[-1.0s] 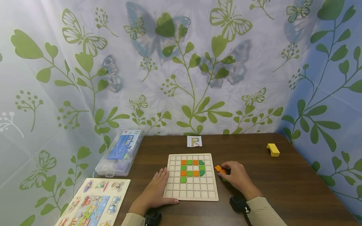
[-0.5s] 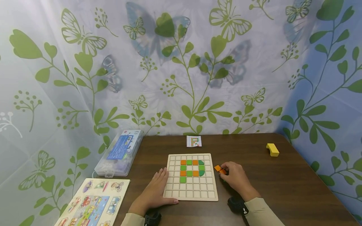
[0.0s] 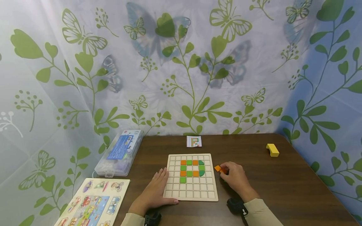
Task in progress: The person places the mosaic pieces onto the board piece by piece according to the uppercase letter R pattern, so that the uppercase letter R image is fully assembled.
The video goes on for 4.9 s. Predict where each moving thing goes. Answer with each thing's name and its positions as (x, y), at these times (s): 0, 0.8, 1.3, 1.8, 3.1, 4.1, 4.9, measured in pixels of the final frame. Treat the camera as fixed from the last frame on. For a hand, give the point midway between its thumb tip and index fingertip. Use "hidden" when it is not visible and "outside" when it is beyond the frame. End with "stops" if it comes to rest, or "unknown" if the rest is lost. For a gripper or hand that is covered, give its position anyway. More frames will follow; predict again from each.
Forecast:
orange square mosaic tile: (224, 170) (212, 171) (189, 180) (183, 185) stops
right hand: (224, 172) (210, 173) (188, 183) (182, 187) (183, 185) (212, 172) (231, 172)

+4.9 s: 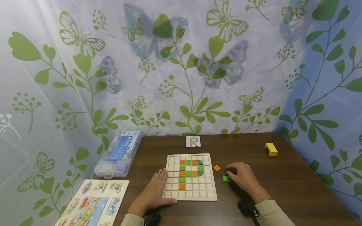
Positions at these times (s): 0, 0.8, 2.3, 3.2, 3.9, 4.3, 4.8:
green square mosaic tile: (226, 179) (226, 179) (226, 177) (217, 176) (185, 187) (183, 191) (182, 193)
right hand: (229, 171) (228, 173) (226, 178) (216, 177) (185, 191) (182, 195) (181, 197)

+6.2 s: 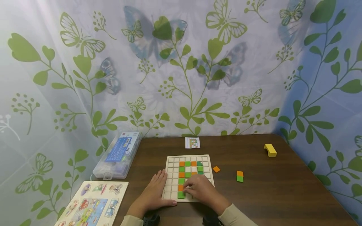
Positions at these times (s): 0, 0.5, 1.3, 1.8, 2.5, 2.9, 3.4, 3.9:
right hand: (185, 191) (199, 181) (215, 169) (225, 167) (223, 168) (220, 169) stops

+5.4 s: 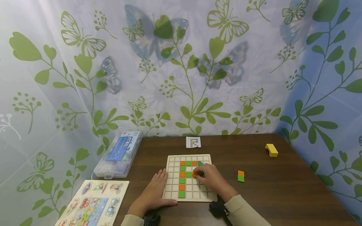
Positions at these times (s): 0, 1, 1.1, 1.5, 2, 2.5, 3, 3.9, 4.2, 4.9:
orange square mosaic tile: (195, 174) (188, 180) stops
right hand: (197, 175) (189, 183) (189, 183) (190, 183) (193, 178) (209, 173) (233, 171) (241, 177) (242, 179) (243, 179)

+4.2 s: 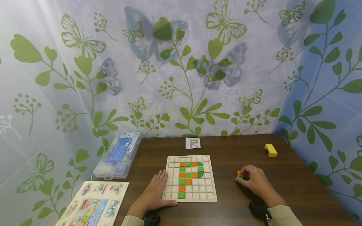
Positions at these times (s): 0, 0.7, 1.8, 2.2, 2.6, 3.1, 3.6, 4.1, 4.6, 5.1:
green square mosaic tile: (240, 177) (241, 178) (202, 185) (196, 187) stops
orange square mosaic tile: (239, 173) (239, 173) (239, 173) (239, 173) (239, 173) (239, 173) (239, 173) (239, 171) (238, 172) (219, 178)
right hand: (241, 179) (243, 179) (205, 186) (197, 189) (197, 189) (211, 178) (235, 172) (240, 173) (241, 174) (220, 181)

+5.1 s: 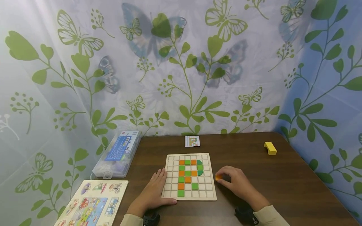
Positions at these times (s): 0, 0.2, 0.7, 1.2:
orange square mosaic tile: (218, 178) (208, 186) (203, 194) hidden
right hand: (220, 179) (209, 187) (204, 196) unknown

